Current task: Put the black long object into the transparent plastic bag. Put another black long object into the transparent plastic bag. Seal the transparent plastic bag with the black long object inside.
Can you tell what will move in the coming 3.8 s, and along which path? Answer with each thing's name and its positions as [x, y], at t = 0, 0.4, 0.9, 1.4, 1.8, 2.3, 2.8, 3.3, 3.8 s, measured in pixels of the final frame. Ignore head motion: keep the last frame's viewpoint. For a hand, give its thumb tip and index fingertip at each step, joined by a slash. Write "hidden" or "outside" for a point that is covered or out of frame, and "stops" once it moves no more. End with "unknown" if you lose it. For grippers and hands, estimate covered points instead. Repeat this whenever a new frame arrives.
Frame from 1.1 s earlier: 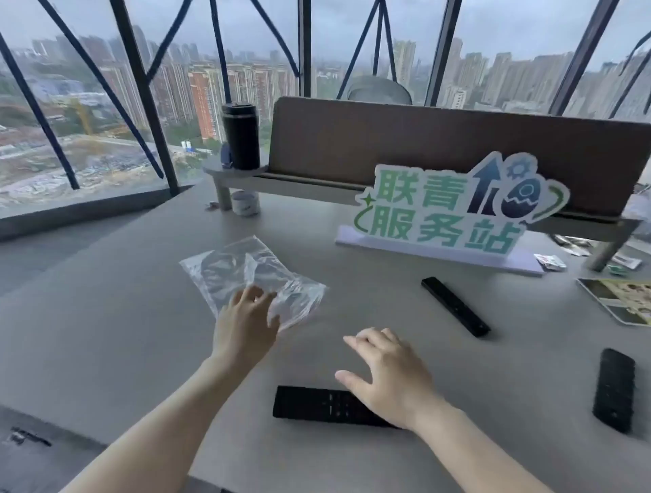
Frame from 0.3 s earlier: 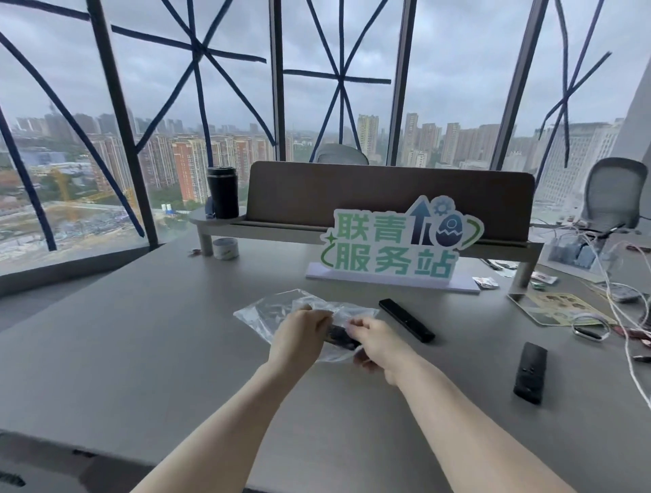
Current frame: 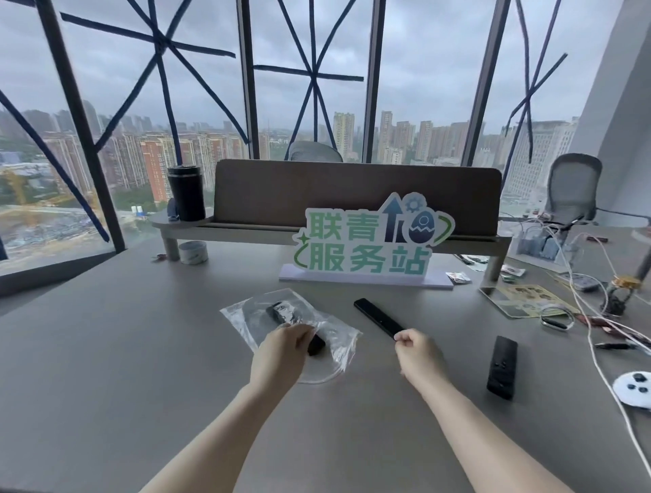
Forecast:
transparent plastic zip bag: [290, 333] [290, 336] [321, 328] [318, 345] [317, 351] [310, 352] [300, 358] [316, 313] [362, 355]
black remote control: [293, 324] [293, 324] [293, 324] [293, 324] [293, 324] [293, 324] [293, 324] [335, 341] [383, 405]
slim black remote control: [381, 319] [379, 316] [440, 358] [352, 411] [352, 411] [352, 411] [352, 411] [286, 394] [344, 475]
wide black remote control: [503, 366] [503, 366] [503, 366] [505, 364] [488, 367] [348, 362] [318, 341] [330, 345] [379, 398]
left hand: [310, 331]/[318, 330] [298, 344]/[308, 334] [368, 308]/[372, 305] [353, 339]/[357, 335] [351, 348]/[352, 364] [327, 338]/[334, 341] [313, 393]/[319, 386] [269, 247]/[265, 240] [291, 258]/[293, 253]
right hand: [403, 347]/[390, 341] [387, 333]/[395, 328] [439, 365]/[447, 378] [496, 363]/[498, 369] [480, 386]/[493, 389] [359, 359]/[357, 379] [359, 354]/[359, 341] [380, 249]/[374, 248] [427, 246]/[425, 260]

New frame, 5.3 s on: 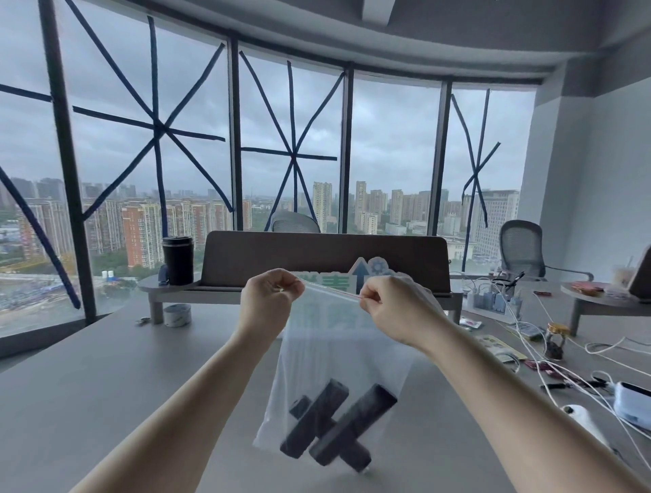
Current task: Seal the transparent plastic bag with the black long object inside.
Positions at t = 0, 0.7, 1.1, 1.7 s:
transparent plastic zip bag: [334, 374] [307, 372] [234, 343] [192, 351]
black remote control: [331, 434] [314, 433] [241, 390] [206, 341]
slim black remote control: [313, 419] [301, 428] [204, 356] [183, 337]
wide black remote control: [353, 424] [330, 419] [254, 372] [212, 347]
left hand: [300, 287]/[302, 290] [247, 292]/[252, 293] [188, 281]/[191, 277] [134, 347]/[144, 353]
right hand: [361, 296]/[362, 304] [377, 295]/[378, 305] [286, 270]/[284, 279] [222, 375]/[221, 376]

